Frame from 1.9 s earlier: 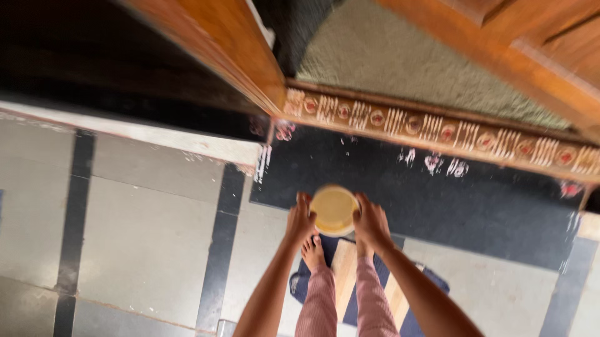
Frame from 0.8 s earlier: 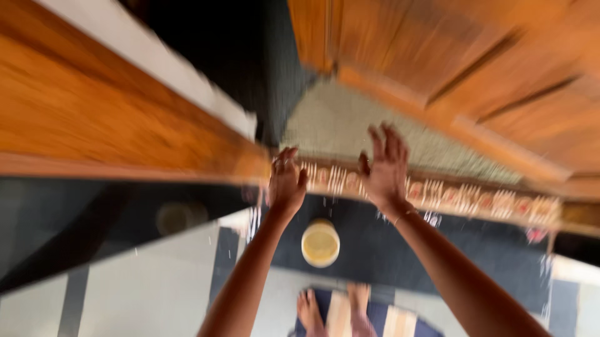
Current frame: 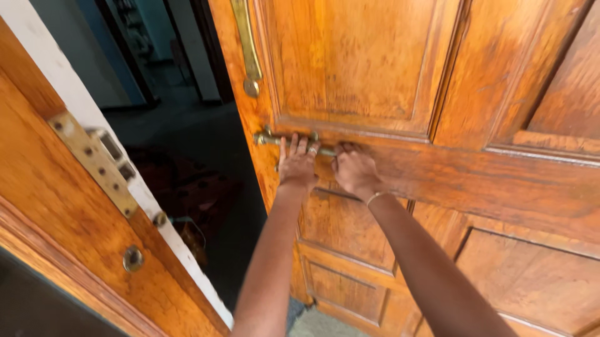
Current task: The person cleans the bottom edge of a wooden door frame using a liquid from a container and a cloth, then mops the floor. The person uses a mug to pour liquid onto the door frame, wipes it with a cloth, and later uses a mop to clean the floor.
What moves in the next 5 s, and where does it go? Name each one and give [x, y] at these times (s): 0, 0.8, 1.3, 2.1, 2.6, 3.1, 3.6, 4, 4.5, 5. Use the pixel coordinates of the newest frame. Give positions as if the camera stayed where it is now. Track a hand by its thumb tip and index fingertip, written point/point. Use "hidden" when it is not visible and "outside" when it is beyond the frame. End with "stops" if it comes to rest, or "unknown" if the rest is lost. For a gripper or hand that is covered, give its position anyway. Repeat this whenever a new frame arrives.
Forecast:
wooden panelled door: [412, 159] [431, 158] [420, 164] [399, 155] [398, 165] [398, 165] [398, 165] hidden hidden hidden
brass sliding door bolt: [302, 145] [309, 147] [304, 154] [296, 152] [281, 159] [272, 182] [272, 182] hidden hidden hidden
left hand: [317, 176]/[317, 140] [326, 180]/[326, 143] [316, 175]/[277, 150] [301, 172]/[297, 170] [287, 182]/[288, 182] [250, 267]/[241, 242] [102, 333]/[103, 310] outside outside outside
right hand: [336, 159]/[340, 151] [341, 156]/[345, 155] [340, 162]/[346, 159] [332, 174]/[337, 148] [321, 178]/[329, 153] [260, 270]/[248, 264] [114, 331]/[90, 336] [32, 334]/outside [25, 280]/outside outside

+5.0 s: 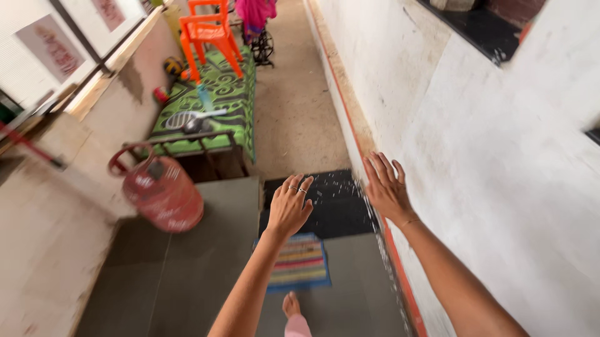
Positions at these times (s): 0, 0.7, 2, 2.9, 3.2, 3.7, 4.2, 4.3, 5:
small yellow and black brush: hidden hidden outside [490, 38] [489, 44] [478, 27] outside outside hidden
left hand: [309, 202]/[310, 180] [322, 126]/[328, 117] [446, 7]/outside outside outside [427, 15]/[427, 3] [394, 28]/[401, 9] [391, 30]/[400, 9] [350, 331]/[391, 329]
right hand: [370, 184]/[366, 161] [376, 92]/[377, 70] outside [482, 65]/[482, 49] [486, 71]/[480, 53] [470, 61]/[478, 40] [454, 4]/[464, 10] [440, 2]/[460, 13] outside

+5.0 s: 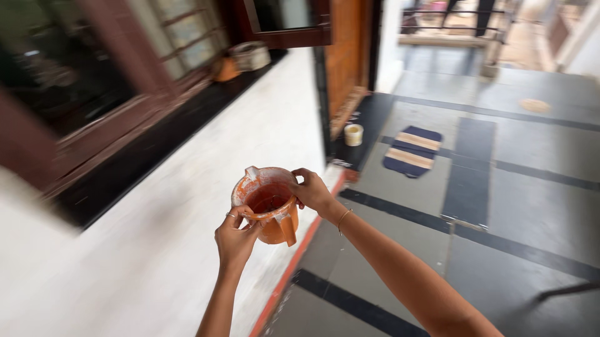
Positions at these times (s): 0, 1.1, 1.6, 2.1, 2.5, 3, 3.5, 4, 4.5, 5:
white plastic tub with purple and yellow label: [353, 135] [353, 135] [353, 135] [353, 135] [353, 135] [353, 135] [353, 135] [344, 140] [341, 141] [346, 134]
orange plastic mug: [268, 203] [431, 57] [411, 42] [366, 78] [356, 107] [353, 115] [353, 116] [350, 121] [349, 121] [352, 115]
left hand: [266, 219]/[256, 211] [421, 64]/[420, 62] [410, 41]/[406, 43] [359, 78]/[354, 84] [351, 106]/[349, 110] [352, 116]/[354, 120] [354, 115]/[355, 121] [335, 144]/[328, 143] [330, 145]/[328, 145] [334, 139]/[330, 138]
right hand: [289, 184]/[290, 178] [450, 50]/[451, 48] [423, 36]/[420, 38] [374, 68]/[371, 68] [360, 96]/[358, 97] [348, 108]/[347, 110] [347, 114]/[343, 115] [346, 116]/[340, 114] [347, 114]/[342, 113] [342, 118]/[339, 119]

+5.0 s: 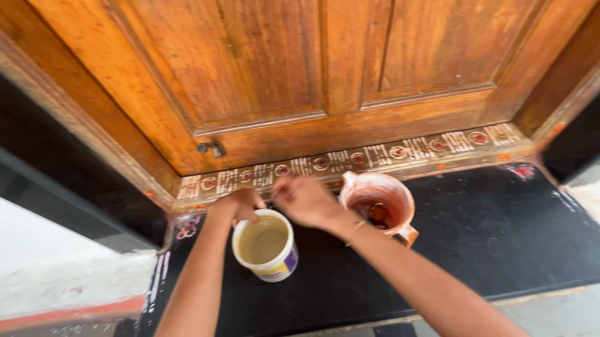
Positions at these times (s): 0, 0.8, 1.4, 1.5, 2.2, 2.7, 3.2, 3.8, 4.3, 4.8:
white plastic tub with purple and yellow label: [265, 245] [191, 248] stops
orange plastic mug: [378, 207] [378, 207] [378, 207] [378, 207] [378, 207] [378, 207] [341, 202] [102, 259] [102, 319] [130, 334]
left hand: [252, 222]/[260, 211] [186, 229]/[199, 218] [167, 154]/[172, 153] [167, 154]/[173, 154] [236, 136]/[225, 137] [308, 153]/[302, 155] [320, 179]/[320, 170] [85, 227]/[95, 212] [78, 304]/[81, 290] [102, 321]/[100, 312]
right hand: [284, 198]/[282, 193] [197, 229]/[188, 232] [211, 201]/[212, 203] [216, 183]/[215, 184] [350, 153]/[352, 153] [369, 164]/[385, 172] [352, 147]/[358, 167] [172, 226]/[183, 227] [191, 233]/[198, 239] [211, 225]/[206, 231]

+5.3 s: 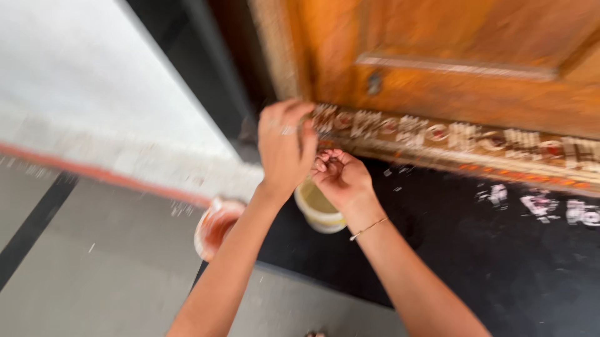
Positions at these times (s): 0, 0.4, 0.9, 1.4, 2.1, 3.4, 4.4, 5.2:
left hand: [306, 121]/[307, 105] [422, 101]/[419, 84] [436, 121]/[432, 110] [420, 126]/[412, 124] [425, 128]/[410, 119] [571, 188]/[556, 159] [521, 180]/[528, 154] [338, 118]/[329, 124]
right hand: [336, 150]/[334, 151] [483, 110]/[479, 112] [559, 139]/outside [325, 143]/[328, 118] [394, 136]/[412, 116] outside outside [360, 147]/[355, 144]

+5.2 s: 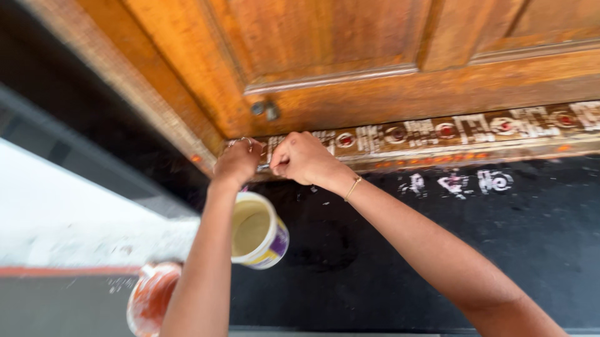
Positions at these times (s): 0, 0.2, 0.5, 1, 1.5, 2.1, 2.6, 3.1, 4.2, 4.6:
white plastic tub with purple and yellow label: [257, 231] [257, 231] [257, 231] [249, 234] [265, 245] [265, 245] [265, 245] [265, 245] [265, 245] [257, 258]
left hand: [259, 144]/[255, 150] [250, 154]/[250, 163] [247, 167]/[249, 182] [258, 188]/[262, 205] [266, 187]/[266, 201] [262, 195]/[258, 206] [243, 154]/[242, 156] [266, 152]/[267, 151] [281, 190]/[279, 189] [264, 231]/[281, 223]
right hand: [279, 170]/[273, 168] [245, 209]/[243, 209] [250, 236]/[255, 232] [242, 200]/[241, 204] [230, 152]/[226, 155] [246, 170]/[221, 163] [291, 177]/[272, 171] [272, 267]/[278, 269] [328, 169]/[308, 147] [304, 174]/[306, 168]

